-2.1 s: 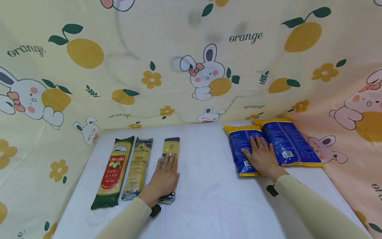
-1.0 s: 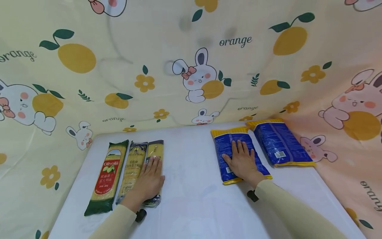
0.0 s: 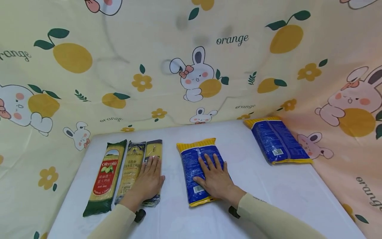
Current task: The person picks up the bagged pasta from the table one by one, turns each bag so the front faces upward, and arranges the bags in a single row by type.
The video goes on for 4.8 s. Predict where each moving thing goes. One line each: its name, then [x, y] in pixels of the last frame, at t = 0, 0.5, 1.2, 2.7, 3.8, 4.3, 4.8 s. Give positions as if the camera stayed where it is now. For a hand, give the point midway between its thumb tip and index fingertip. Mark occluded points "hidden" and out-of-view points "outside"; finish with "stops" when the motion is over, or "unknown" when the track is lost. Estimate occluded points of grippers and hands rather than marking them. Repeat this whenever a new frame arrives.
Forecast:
blue and yellow orecchiette bag: [202, 171] [202, 171] [201, 173] [201, 175] [206, 161] [201, 162] [215, 157]
right hand: [200, 168] [200, 169] [211, 173] [219, 177] [227, 176] [221, 174] [236, 165]

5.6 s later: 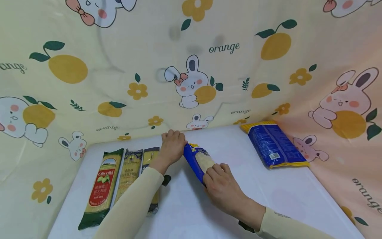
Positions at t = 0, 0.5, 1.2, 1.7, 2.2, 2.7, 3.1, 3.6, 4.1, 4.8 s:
blue and yellow orecchiette bag: [202, 166] [198, 171] [194, 175] [186, 176] [186, 175] [182, 171] stops
blue and yellow orecchiette bag: [274, 144] [274, 144] [274, 144] [274, 144] [274, 144] [274, 144] [272, 143] [273, 144] [244, 155] [229, 166]
left hand: [188, 141] [180, 147] [179, 155] [172, 152] [204, 166] [200, 164] [197, 164] [196, 164] unknown
right hand: [209, 184] [194, 193] [219, 187] [209, 190] [213, 188] [235, 169] [258, 146] [267, 144] [239, 158] [222, 168]

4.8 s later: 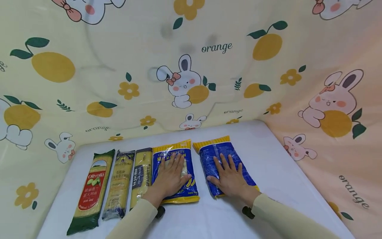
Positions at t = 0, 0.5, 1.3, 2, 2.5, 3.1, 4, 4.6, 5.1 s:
right hand: [215, 168] [212, 169] [219, 172] [251, 184] [249, 184] [249, 170] [243, 172] [251, 163] [228, 180]

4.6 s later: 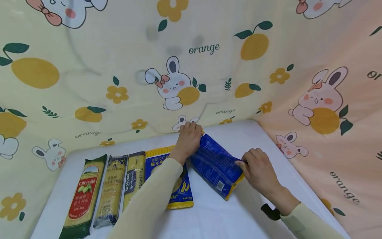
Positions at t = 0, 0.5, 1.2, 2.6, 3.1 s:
blue and yellow orecchiette bag: [216, 165] [215, 163] [214, 171] [207, 173] [206, 165]
left hand: [204, 132] [198, 140] [195, 150] [204, 176] [204, 172]
right hand: [242, 163] [220, 181] [210, 196] [210, 174] [209, 165]

